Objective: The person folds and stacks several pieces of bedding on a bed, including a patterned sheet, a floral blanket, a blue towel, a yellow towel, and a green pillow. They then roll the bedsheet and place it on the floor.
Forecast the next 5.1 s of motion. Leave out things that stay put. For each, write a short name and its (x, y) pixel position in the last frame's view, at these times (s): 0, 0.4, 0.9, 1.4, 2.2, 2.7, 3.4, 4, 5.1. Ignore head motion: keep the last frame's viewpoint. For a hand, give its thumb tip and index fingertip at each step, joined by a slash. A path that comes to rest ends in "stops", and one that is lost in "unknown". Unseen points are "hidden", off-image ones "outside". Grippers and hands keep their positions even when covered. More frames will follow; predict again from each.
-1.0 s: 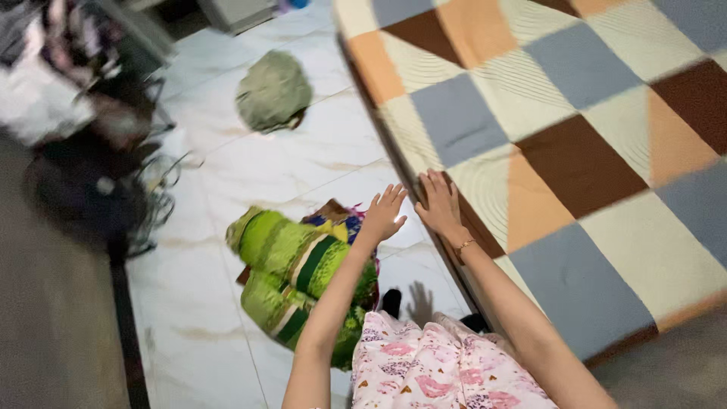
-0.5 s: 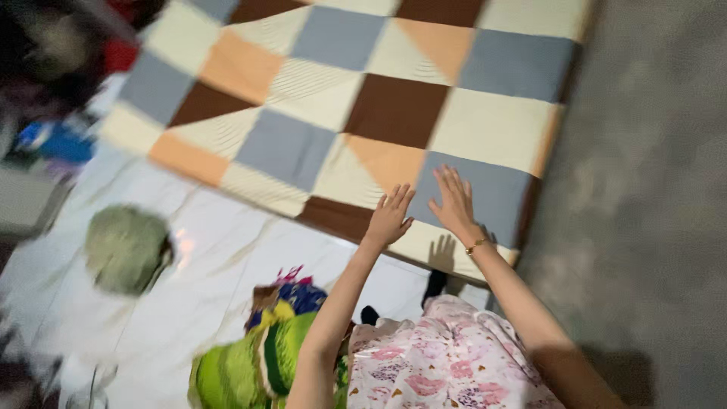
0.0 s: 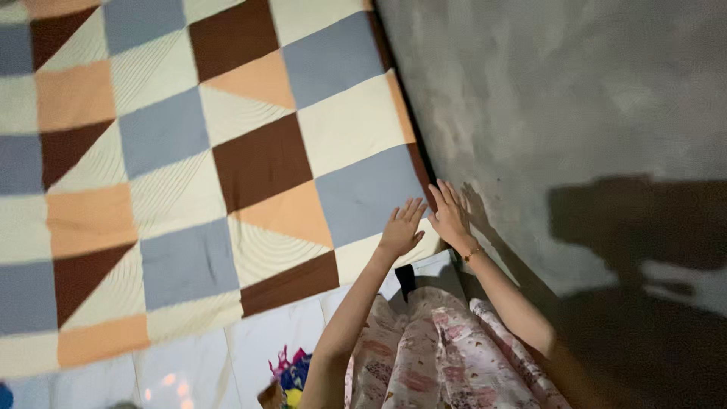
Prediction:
checkered patterned bedsheet: (182, 153) (182, 153) (182, 153) (182, 153) (314, 147) (314, 143) (292, 140) (274, 135) (293, 144)
left hand: (422, 233)/(423, 204) (425, 253)/(437, 229) (416, 269)/(434, 252) (421, 273)/(432, 256) (437, 247)/(447, 244) (434, 257)/(446, 246) (424, 253)/(428, 249) (414, 250)/(418, 244) (412, 246)/(432, 233)
right hand: (431, 212)/(432, 186) (453, 240)/(462, 216) (450, 262)/(465, 249) (458, 273)/(465, 264) (439, 256)/(442, 251) (434, 255)/(440, 255) (426, 254)/(426, 256) (415, 253)/(415, 255) (436, 251)/(442, 248)

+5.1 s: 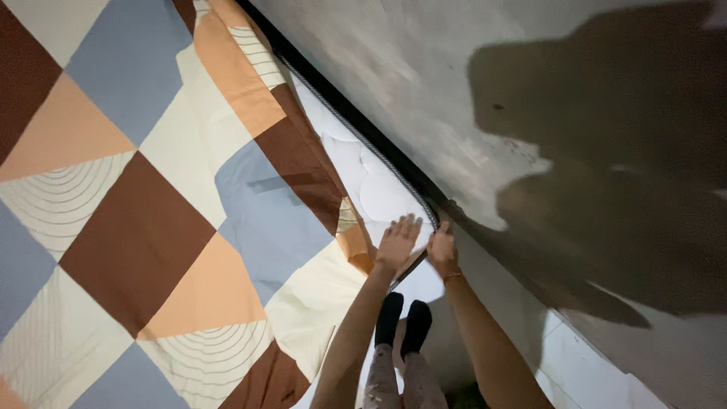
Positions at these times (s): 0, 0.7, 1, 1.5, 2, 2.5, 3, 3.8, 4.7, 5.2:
checkered patterned bedsheet: (148, 204) (162, 213) (128, 231) (8, 266) outside outside outside outside outside outside
left hand: (400, 243)/(417, 214) (352, 245)/(335, 220) (317, 264)/(301, 255) (316, 257)/(303, 259) (247, 270)/(238, 262) (109, 250)/(126, 240) (83, 100)/(57, 97) outside outside outside
right hand: (434, 235)/(440, 227) (433, 234)/(440, 235) (419, 246)/(427, 244) (332, 222)/(343, 215) (242, 208)/(240, 204) (184, 191)/(184, 183) (50, 146)/(56, 179) outside outside outside

